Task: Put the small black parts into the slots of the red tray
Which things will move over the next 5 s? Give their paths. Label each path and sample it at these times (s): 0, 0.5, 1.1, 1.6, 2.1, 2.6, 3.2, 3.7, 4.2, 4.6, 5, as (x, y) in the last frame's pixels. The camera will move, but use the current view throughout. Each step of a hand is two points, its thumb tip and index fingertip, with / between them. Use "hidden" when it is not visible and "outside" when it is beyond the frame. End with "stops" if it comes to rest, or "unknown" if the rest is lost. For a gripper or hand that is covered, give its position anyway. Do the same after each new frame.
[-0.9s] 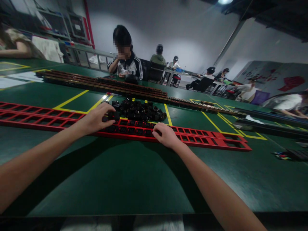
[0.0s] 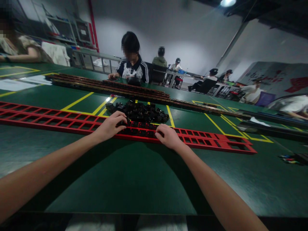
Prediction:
long red slotted tray: (129, 130) (129, 130) (129, 130) (129, 130) (129, 130) (129, 130) (129, 130) (129, 130) (129, 130) (121, 128) (120, 128)
left hand: (126, 125)/(125, 124) (125, 123)/(126, 123) (125, 124)/(129, 119) (125, 124)/(130, 121) (126, 124)/(131, 122) (125, 127)/(131, 123) (131, 136)/(131, 117) (132, 135)/(128, 117) (128, 138)/(130, 120) (94, 117)/(98, 113) (82, 122)/(83, 123)
right hand: (156, 133)/(157, 135) (156, 133)/(156, 135) (155, 133)/(156, 135) (155, 133)/(156, 134) (155, 133)/(156, 135) (156, 133)/(156, 135) (176, 124)/(181, 127) (173, 125)/(180, 128) (175, 126)/(178, 129) (184, 137)/(176, 129) (181, 134)/(176, 127)

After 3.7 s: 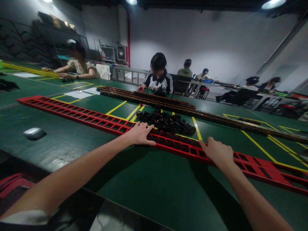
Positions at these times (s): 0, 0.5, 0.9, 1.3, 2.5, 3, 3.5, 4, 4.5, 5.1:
long red slotted tray: (153, 138) (153, 138) (147, 135) (145, 135) (130, 130) stops
left hand: (157, 144)/(154, 126) (153, 146)/(156, 129) (127, 123)/(129, 120) (117, 126)/(117, 127) unknown
right hand: (201, 140)/(208, 145) (203, 142)/(206, 146) (214, 156)/(203, 145) (209, 152)/(203, 143) (184, 151)/(184, 149) (181, 151)/(183, 149) (187, 142)/(188, 143) (185, 135)/(184, 129) (186, 136)/(185, 131) (186, 139)/(181, 132)

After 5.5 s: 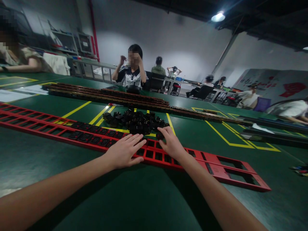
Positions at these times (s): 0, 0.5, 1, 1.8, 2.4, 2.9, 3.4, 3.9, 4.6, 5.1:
small black part: (160, 135) (159, 140) (161, 141) (160, 140) (156, 140) (154, 141) (153, 142) (152, 141) stops
right hand: (160, 140)/(156, 129) (155, 144)/(157, 138) (156, 143)/(158, 140) (154, 144)/(155, 139) (158, 143)/(152, 135) (154, 146)/(153, 138) (154, 147)/(153, 140) (154, 147)/(153, 140) (153, 145)/(150, 141) (153, 146)/(149, 141)

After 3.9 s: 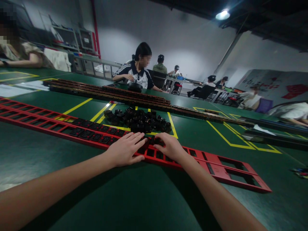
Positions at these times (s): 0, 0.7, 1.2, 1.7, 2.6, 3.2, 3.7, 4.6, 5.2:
right hand: (155, 146)/(154, 139) (154, 144)/(151, 139) (154, 144)/(150, 140) (154, 145)/(150, 141) (154, 146)/(149, 142) (164, 135)/(164, 128) (166, 135)/(165, 134) (153, 148)/(149, 145) (169, 133)/(165, 126)

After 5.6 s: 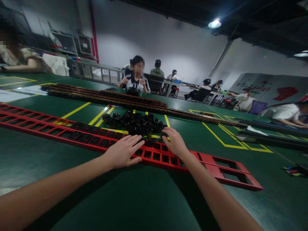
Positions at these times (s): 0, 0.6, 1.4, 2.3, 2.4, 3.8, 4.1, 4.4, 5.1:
small black part: (164, 135) (149, 141) (139, 150) (138, 151) (139, 151) (139, 150) (140, 151) stops
right hand: (162, 137)/(160, 132) (152, 145)/(152, 144) (144, 156)/(140, 153) (143, 154)/(140, 151) (143, 154)/(140, 151) (143, 160)/(136, 158) (143, 160)/(136, 157) (143, 160)/(137, 156) (147, 155)/(141, 151)

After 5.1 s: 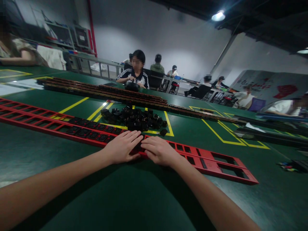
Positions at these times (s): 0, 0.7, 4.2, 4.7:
right hand: (146, 150)/(140, 146) (163, 133)/(160, 131) unknown

